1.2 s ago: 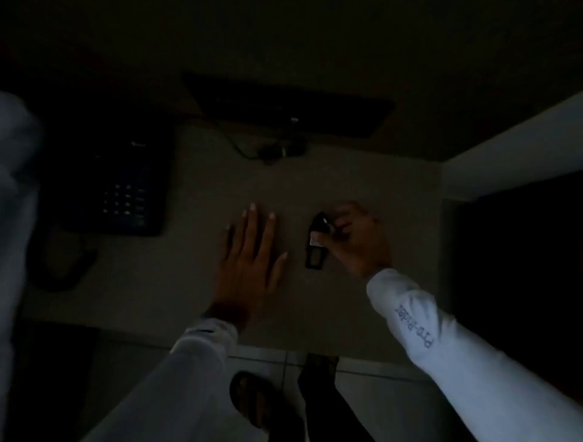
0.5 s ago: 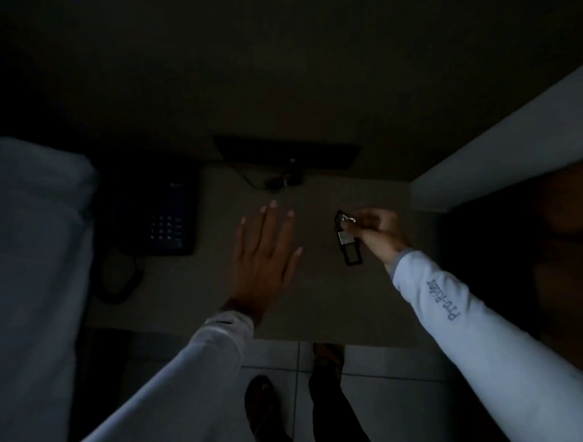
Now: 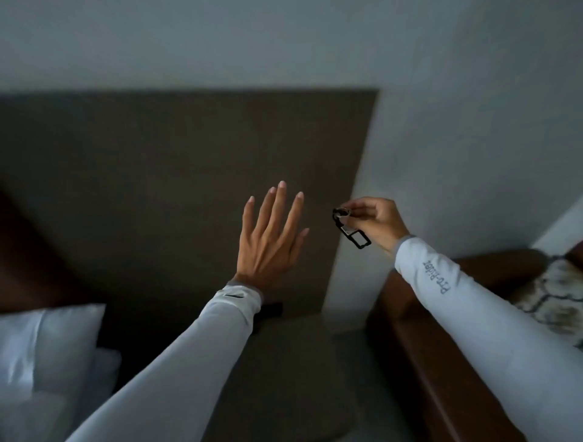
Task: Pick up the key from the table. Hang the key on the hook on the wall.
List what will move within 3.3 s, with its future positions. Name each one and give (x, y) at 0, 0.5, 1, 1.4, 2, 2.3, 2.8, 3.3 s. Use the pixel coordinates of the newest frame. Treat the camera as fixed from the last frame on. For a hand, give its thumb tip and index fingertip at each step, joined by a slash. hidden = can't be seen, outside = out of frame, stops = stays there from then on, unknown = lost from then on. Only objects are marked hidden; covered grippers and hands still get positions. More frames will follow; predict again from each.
key with black keychain tag: (349, 228) outside hidden hidden hidden hidden hidden hidden
left hand: (303, 226)/(295, 195) outside unknown
right hand: (343, 226)/(344, 213) outside unknown

